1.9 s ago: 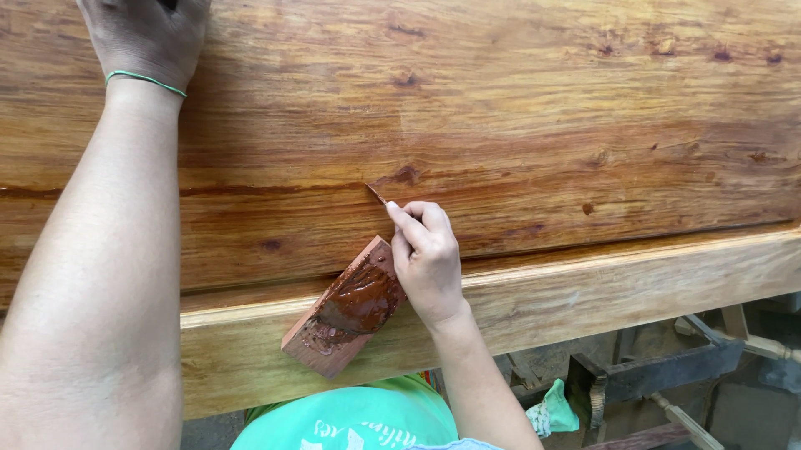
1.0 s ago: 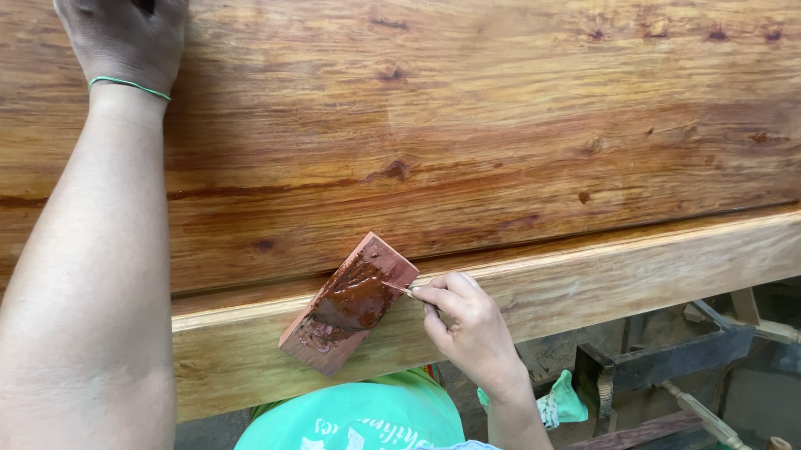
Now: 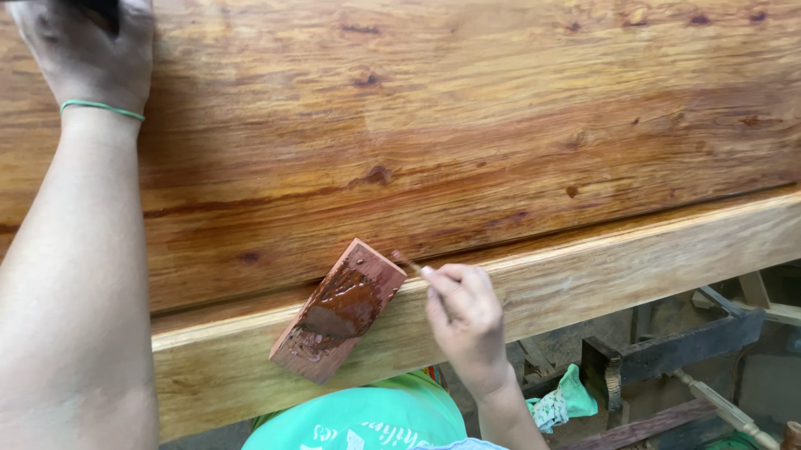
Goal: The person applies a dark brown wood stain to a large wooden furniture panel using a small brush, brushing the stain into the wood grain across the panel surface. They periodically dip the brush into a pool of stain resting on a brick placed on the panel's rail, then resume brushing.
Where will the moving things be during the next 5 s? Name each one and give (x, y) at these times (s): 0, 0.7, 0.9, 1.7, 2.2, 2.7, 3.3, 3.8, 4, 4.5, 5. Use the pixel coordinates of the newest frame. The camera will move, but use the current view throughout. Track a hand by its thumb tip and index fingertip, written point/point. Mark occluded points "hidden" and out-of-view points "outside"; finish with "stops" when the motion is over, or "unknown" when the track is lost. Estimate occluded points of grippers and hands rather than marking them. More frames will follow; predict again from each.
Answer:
small thin wooden stain brush: (411, 264) (475, 191) (481, 189) (484, 191) (500, 192) (502, 190) (495, 185) (478, 186) (494, 192) (507, 195) (502, 192)
right hand: (432, 285)/(424, 269) (484, 216)/(483, 197) (488, 213)/(487, 192) (494, 215)/(492, 195) (506, 209)/(504, 196) (509, 210)/(508, 195) (496, 213)/(498, 193) (487, 209)/(485, 193) (496, 212)/(493, 195) (507, 209)/(507, 194) (504, 214)/(507, 195)

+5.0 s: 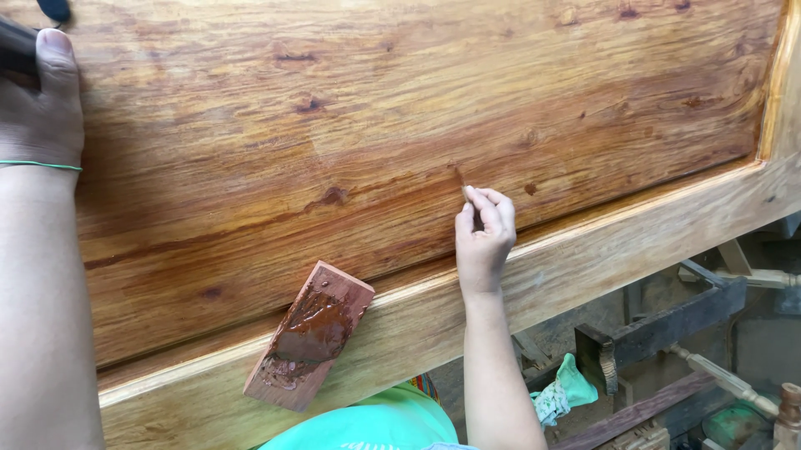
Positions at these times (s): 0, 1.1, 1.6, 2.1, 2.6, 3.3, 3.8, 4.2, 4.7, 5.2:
small thin wooden stain brush: (462, 185) (456, 183) (457, 181) (442, 182) (450, 182) (451, 192) (449, 184) (451, 185) (444, 185) (438, 187)
right hand: (467, 206)/(467, 187) (462, 212)/(460, 193) (459, 211)/(455, 192) (452, 210)/(446, 192) (456, 212)/(452, 195) (458, 209)/(456, 192) (458, 208)/(452, 192) (460, 207)/(455, 192) (453, 213)/(448, 196) (452, 215)/(446, 198)

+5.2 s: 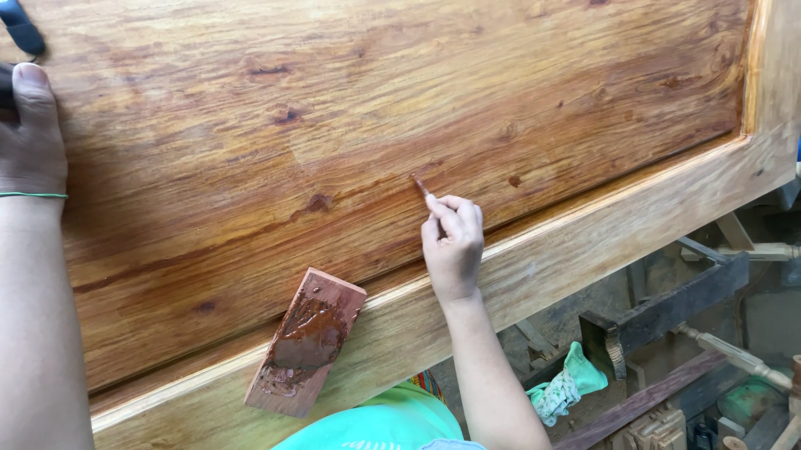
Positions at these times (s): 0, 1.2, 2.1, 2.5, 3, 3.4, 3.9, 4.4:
small thin wooden stain brush: (421, 186) (445, 183) (398, 220) (338, 316) (341, 326) (458, 211) (477, 178) (468, 170)
left hand: (25, 65)/(39, 83) (23, 67)/(36, 92) (20, 64)/(30, 86) (17, 57)/outside (11, 55)/outside (30, 53)/(20, 69) (13, 60)/(29, 70) (12, 57)/(29, 51)
right hand: (437, 212)/(429, 197) (449, 203)/(443, 189) (412, 243)/(403, 227) (373, 330)/(355, 321) (374, 341)/(356, 331) (461, 237)/(460, 214) (481, 196)/(478, 177) (477, 195)/(476, 176)

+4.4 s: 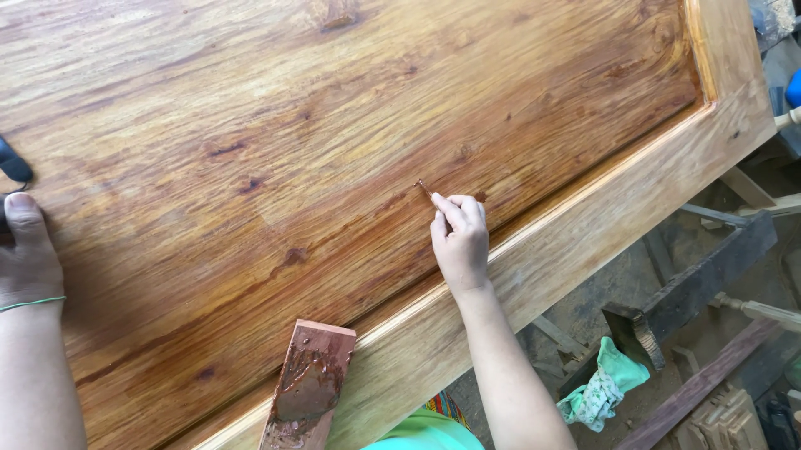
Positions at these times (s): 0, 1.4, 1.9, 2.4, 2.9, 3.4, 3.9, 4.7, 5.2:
small thin wooden stain brush: (425, 191) (410, 199) (419, 196) (411, 198) (371, 301) (338, 364) (347, 375) (443, 189) (439, 184)
left hand: (11, 189)/(27, 180) (4, 190)/(32, 176) outside/(27, 186) outside/(30, 178) (14, 196)/(31, 188) (15, 194)/outside (15, 198)/outside (12, 195)/(14, 212) (13, 194)/(14, 213)
right hand: (440, 212)/(434, 195) (425, 218)/(417, 204) (430, 216)/(423, 201) (423, 218)/(416, 204) (379, 310)/(367, 297) (371, 379)/(352, 368) (380, 383)/(360, 374) (454, 203)/(449, 189) (453, 203)/(447, 188)

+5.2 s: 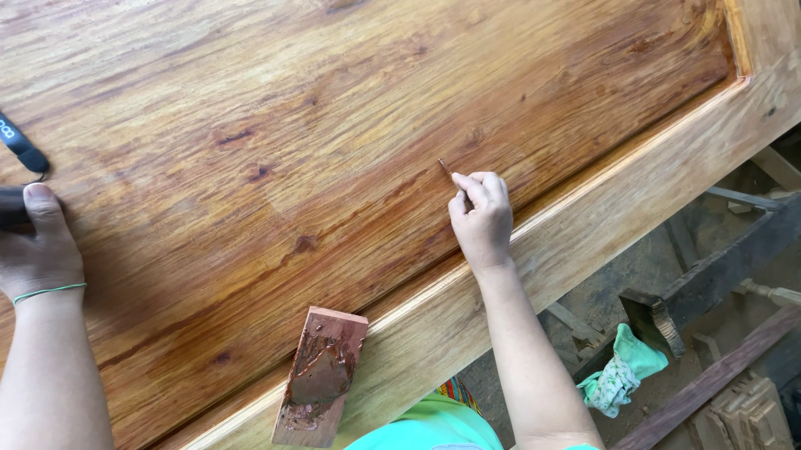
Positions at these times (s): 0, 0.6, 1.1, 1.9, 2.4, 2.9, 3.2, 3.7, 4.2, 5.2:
small thin wooden stain brush: (448, 171) (437, 184) (435, 177) (443, 190) (402, 259) (361, 339) (344, 344) (370, 323) (489, 156) (486, 136)
left hand: (33, 185)/(36, 203) (33, 188)/(41, 205) (32, 189)/(42, 206) (30, 192)/(51, 214) (33, 192)/(50, 210) (36, 184)/outside (35, 183)/outside (30, 177)/(27, 196) (20, 187)/(53, 188) (21, 190)/(50, 198)
right hand: (463, 191)/(456, 175) (451, 198)/(443, 185) (451, 194)/(442, 179) (452, 200)/(445, 186) (414, 270)/(400, 258) (392, 350)/(374, 340) (376, 358)/(357, 347) (398, 333)/(380, 323) (499, 175)/(495, 158) (501, 161)/(494, 143)

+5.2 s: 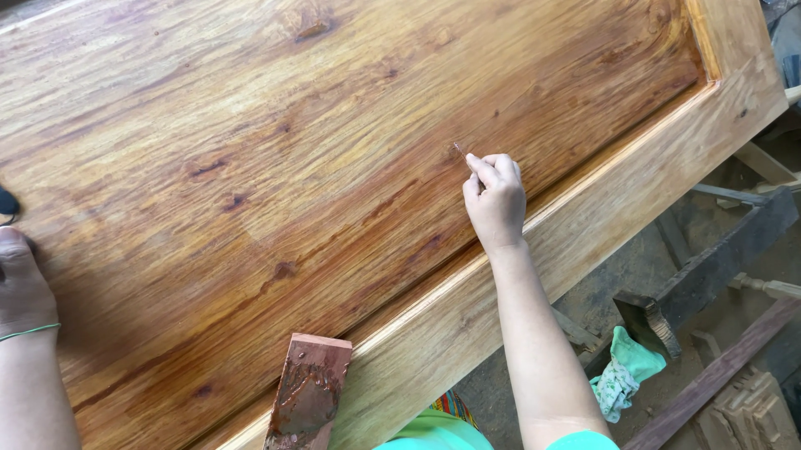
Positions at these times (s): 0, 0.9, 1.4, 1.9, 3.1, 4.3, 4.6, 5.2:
small thin wooden stain brush: (461, 151) (446, 162) (444, 162) (442, 172) (450, 163) (444, 167) (459, 154) (456, 161)
left hand: outside/(29, 237) outside/(32, 226) outside/(31, 226) outside/(25, 226) outside/(37, 228) (0, 226)/(31, 217) stops
right hand: (477, 175)/(469, 157) (458, 188)/(451, 171) (455, 188)/(448, 171) (455, 190)/(447, 174) (463, 184)/(455, 168) (462, 185)/(453, 169) (473, 176)/(466, 160) (469, 182)/(462, 165)

